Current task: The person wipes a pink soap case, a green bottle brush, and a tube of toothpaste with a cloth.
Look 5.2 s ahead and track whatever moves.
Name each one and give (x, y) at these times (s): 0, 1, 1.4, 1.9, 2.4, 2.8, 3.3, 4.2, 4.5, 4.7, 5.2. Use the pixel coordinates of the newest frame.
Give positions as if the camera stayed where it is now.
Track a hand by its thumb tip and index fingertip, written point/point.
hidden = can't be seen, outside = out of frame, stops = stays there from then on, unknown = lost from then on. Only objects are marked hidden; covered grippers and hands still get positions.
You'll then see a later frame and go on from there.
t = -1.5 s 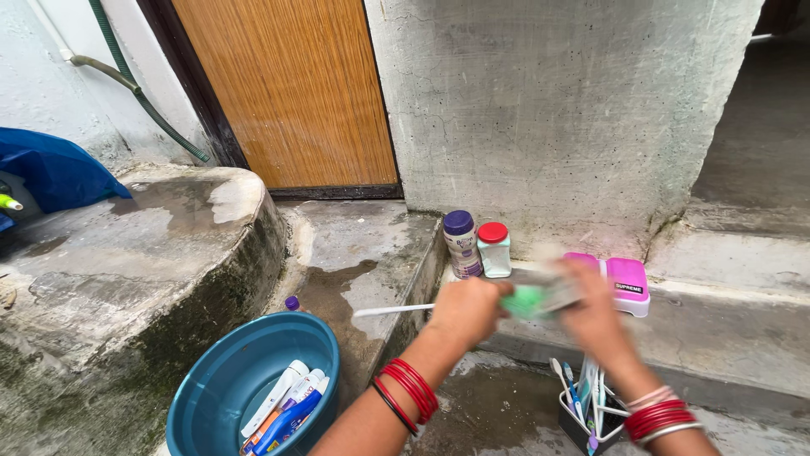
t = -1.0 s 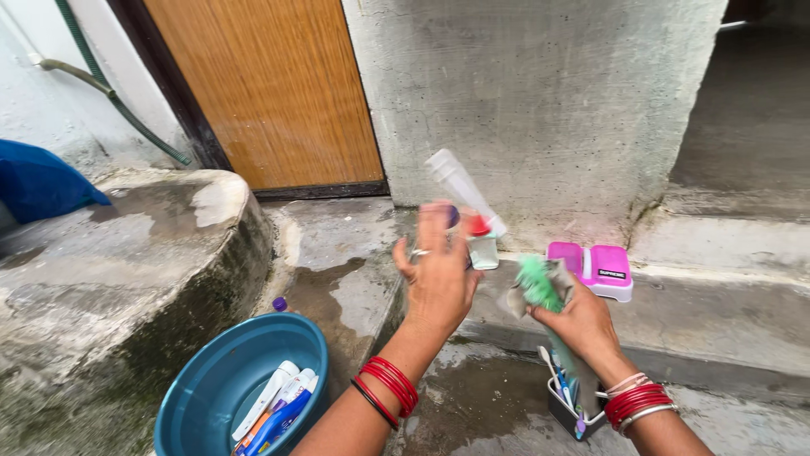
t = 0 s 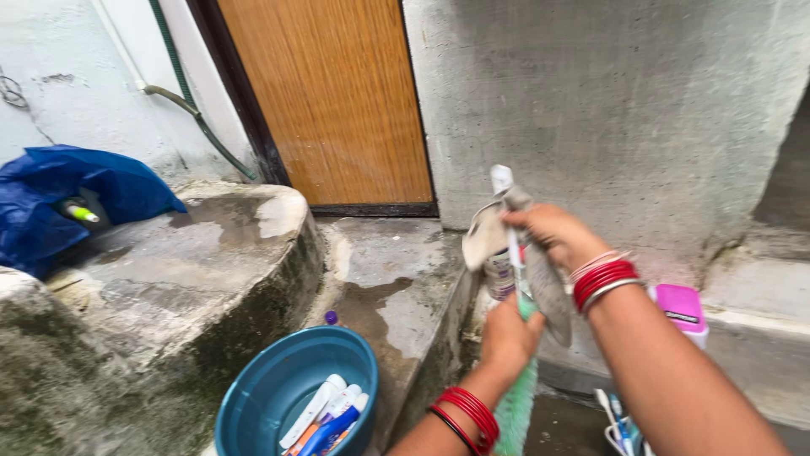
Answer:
green bottle brush with white handle: (525, 307) (513, 311) (509, 305) (515, 291) (488, 337) (498, 319) (472, 329) (434, 265) (414, 246) (399, 241) (404, 260)
grey cloth: (521, 253) (541, 268) (547, 253) (509, 254) (497, 277) (512, 268) (487, 294) (559, 241) (523, 216) (529, 256) (541, 292)
left hand: (534, 312)/(522, 302) (531, 309)/(508, 306) (523, 283)/(537, 315) (469, 192)/(480, 189) (474, 224)/(484, 222) (430, 206)/(441, 216) (459, 201)/(470, 202) (481, 230)/(485, 226) (472, 218)/(484, 215) (460, 222)/(469, 222) (470, 245)/(477, 247)
right hand: (502, 214)/(498, 220) (522, 237)/(525, 241) (545, 210)/(539, 216) (489, 238)/(486, 237) (473, 262)/(472, 263) (482, 231)/(483, 248) (467, 258)/(462, 257) (595, 178)/(616, 167) (516, 216)/(489, 206) (543, 225)/(516, 212) (535, 250)/(514, 238)

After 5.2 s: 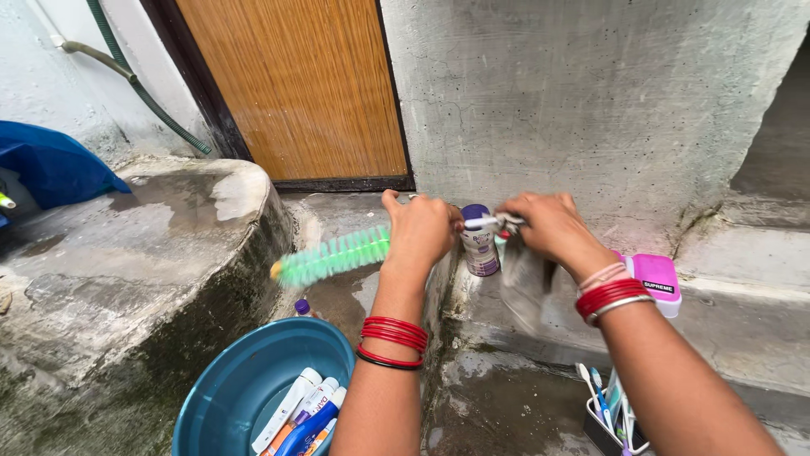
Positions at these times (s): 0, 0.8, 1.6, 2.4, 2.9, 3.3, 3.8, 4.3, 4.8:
green bottle brush with white handle: (380, 243) (403, 189) (521, 224) (459, 260) (467, 252) (457, 275) (464, 275) (467, 238) (457, 242)
grey cloth: (526, 272) (529, 346) (477, 217) (492, 254) (533, 232) (597, 263) (552, 349) (511, 330) (498, 305)
left hand: (452, 224)/(459, 226) (418, 207)/(429, 208) (467, 257)/(464, 253) (447, 266)/(448, 258) (458, 263)/(450, 268) (440, 276)/(440, 287) (444, 244)/(443, 248) (458, 230)/(458, 187) (458, 262)/(448, 248)
right hand: (520, 228)/(498, 214) (502, 289)/(492, 294) (495, 256)/(468, 225) (505, 269)/(485, 253) (534, 264)/(528, 231) (610, 287)/(623, 269) (522, 301)/(524, 275) (490, 288)/(491, 282) (493, 282)/(498, 262)

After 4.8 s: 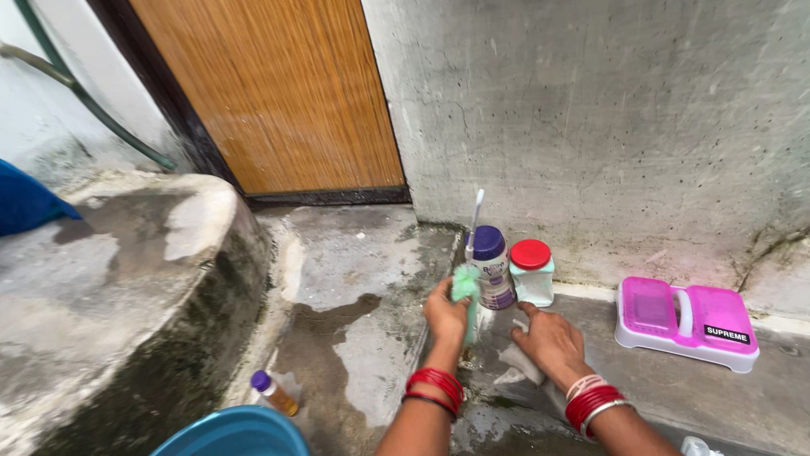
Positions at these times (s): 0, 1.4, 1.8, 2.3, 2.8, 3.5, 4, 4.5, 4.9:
green bottle brush with white handle: (466, 281) (420, 323) stops
grey cloth: (521, 362) (499, 362) (537, 346) (457, 372) (457, 401) outside outside outside outside
left hand: (468, 299)/(455, 280) (469, 333)/(464, 303) (546, 372)/(517, 302) (450, 339)/(459, 316) outside/(226, 428) outside outside outside outside
right hand: (514, 332)/(520, 303) (502, 336)/(516, 303) (556, 274)/(564, 272) (454, 385)/(466, 316) (462, 386)/(445, 348) outside/(410, 453) outside outside outside

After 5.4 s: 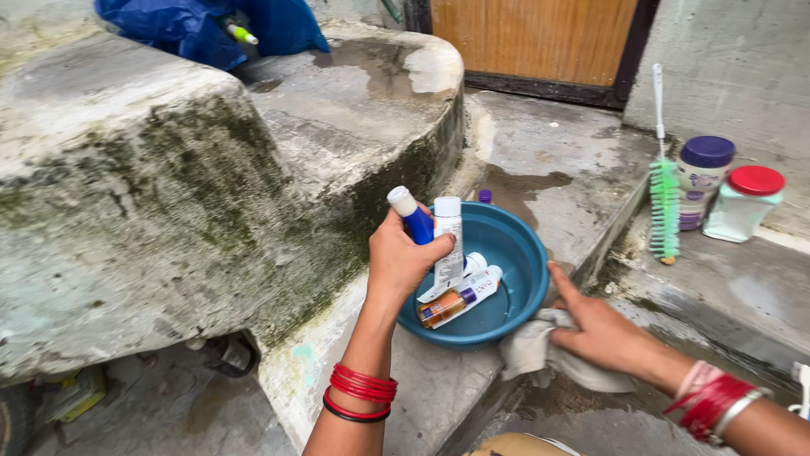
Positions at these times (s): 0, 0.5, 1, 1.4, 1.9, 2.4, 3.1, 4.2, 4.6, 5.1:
grey cloth: (551, 348) (493, 409) (548, 355) (553, 359) (563, 348) (560, 335) (650, 215) (721, 318) (738, 276) (721, 271)
small orange bottle with purple cap: (485, 198) (485, 198) (485, 198) (485, 198) (485, 198) (487, 220) (592, 213) (713, 264) (725, 288) (739, 316)
blue bottle with white cap: (415, 222) (468, 206) (389, 276) (392, 311) (361, 318) stops
white and orange tube: (448, 243) (497, 226) (412, 294) (414, 314) stops
teal plastic basin: (471, 275) (397, 287) (387, 288) stops
left hand: (449, 236)/(425, 217) (502, 220)/(469, 199) (413, 279)/(391, 270) (402, 304)/(376, 282) (378, 268)/(366, 252) (486, 201)/(497, 175) (589, 200)/(574, 191) (705, 238)/(711, 236) (749, 328)/(740, 320) (745, 335)/(732, 313)
right hand: (551, 336)/(551, 259) (507, 402)/(469, 316) (562, 348)/(538, 287) (562, 351)/(537, 294) (575, 340)/(548, 293) (578, 328)/(550, 300) (682, 225)/(673, 197) (742, 249)/(726, 242) (750, 270)/(737, 253) (751, 279)/(731, 282)

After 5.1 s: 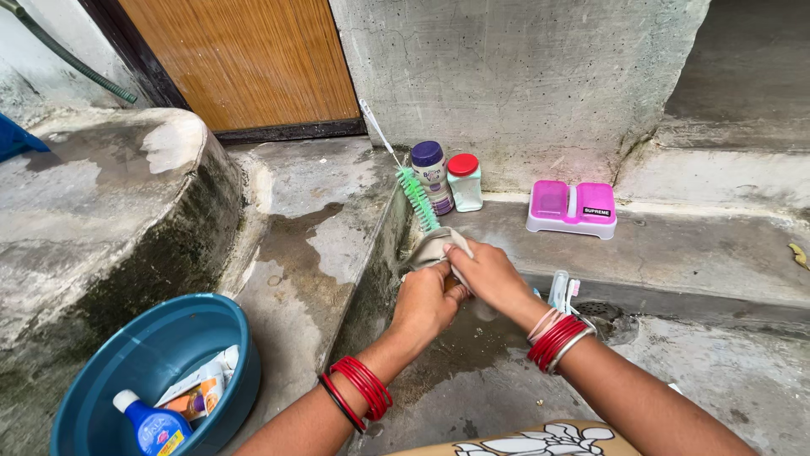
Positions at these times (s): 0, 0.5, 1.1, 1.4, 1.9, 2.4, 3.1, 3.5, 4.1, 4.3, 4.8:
grey cloth: (438, 248) (466, 254) (572, 245) (650, 248) (655, 284) (643, 294) (597, 237) (459, 273) (518, 259) (533, 250) (513, 263)
small orange bottle with purple cap: (453, 279) (441, 250) (542, 219) (599, 226) (602, 256) (586, 259) (552, 229) (424, 263) (509, 220) (507, 224) (491, 248)
left hand: (464, 290)/(457, 275) (451, 245)/(450, 232) (483, 262)/(483, 257) (472, 294)/(470, 289) outside outside outside (417, 437)/(415, 439) (490, 193)/(487, 213) (521, 203)/(524, 204) (502, 238)/(503, 229)
right hand: (451, 249)/(451, 252) (463, 250)/(455, 256) (545, 262)/(552, 241) (630, 271)/(635, 231) (627, 300)/(639, 255) (618, 320)/(628, 258) (594, 269)/(586, 222) (450, 283)/(448, 248) (512, 253)/(519, 228) (516, 259)/(526, 224) (514, 251)/(506, 272)

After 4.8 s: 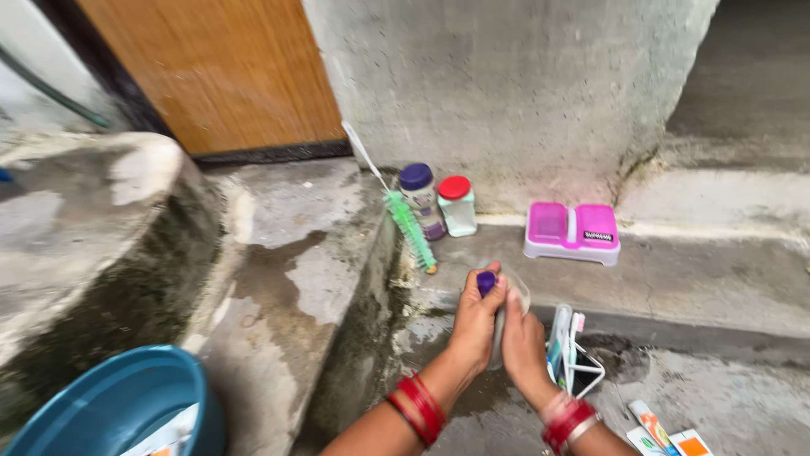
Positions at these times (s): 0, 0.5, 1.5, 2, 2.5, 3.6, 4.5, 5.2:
grey cloth: (513, 301) (521, 338) (527, 340) (505, 378) (522, 372) (525, 305) (524, 374) (552, 320)
small orange bottle with purple cap: (487, 289) (479, 298) (496, 314) (494, 318) (497, 317) (516, 315) (505, 311) (528, 313)
left hand: (499, 276)/(500, 266) (501, 294)/(484, 281) (506, 306)/(507, 289) (490, 299)/(509, 294) (493, 309)/(489, 290) (504, 323)/(520, 304) (506, 317)/(502, 297) (534, 323)/(535, 300)
right hand: (513, 289)/(506, 310) (547, 299)/(538, 315) (528, 339)/(535, 309) (495, 355)/(492, 325) (540, 335)/(533, 321) (530, 334)/(535, 299) (521, 347)/(515, 327) (551, 330)/(536, 322)

